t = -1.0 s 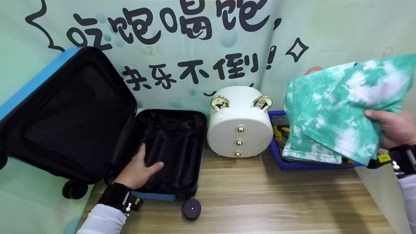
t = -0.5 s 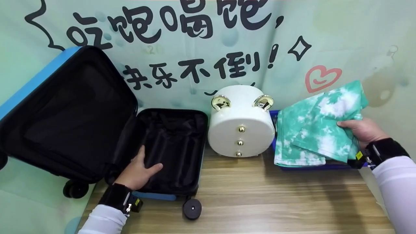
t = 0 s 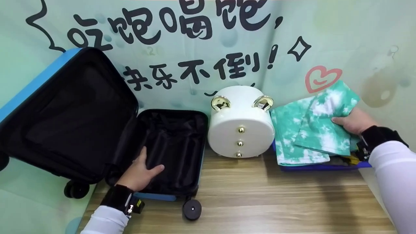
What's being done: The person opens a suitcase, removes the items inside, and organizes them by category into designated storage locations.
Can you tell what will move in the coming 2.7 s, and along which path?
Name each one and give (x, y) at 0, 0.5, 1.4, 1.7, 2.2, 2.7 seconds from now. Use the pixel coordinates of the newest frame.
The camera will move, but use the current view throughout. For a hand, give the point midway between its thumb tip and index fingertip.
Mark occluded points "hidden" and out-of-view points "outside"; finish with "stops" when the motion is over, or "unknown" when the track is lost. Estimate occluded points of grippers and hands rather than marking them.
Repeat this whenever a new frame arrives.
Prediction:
left hand: (153, 151) (153, 150) (156, 147) (159, 144) unknown

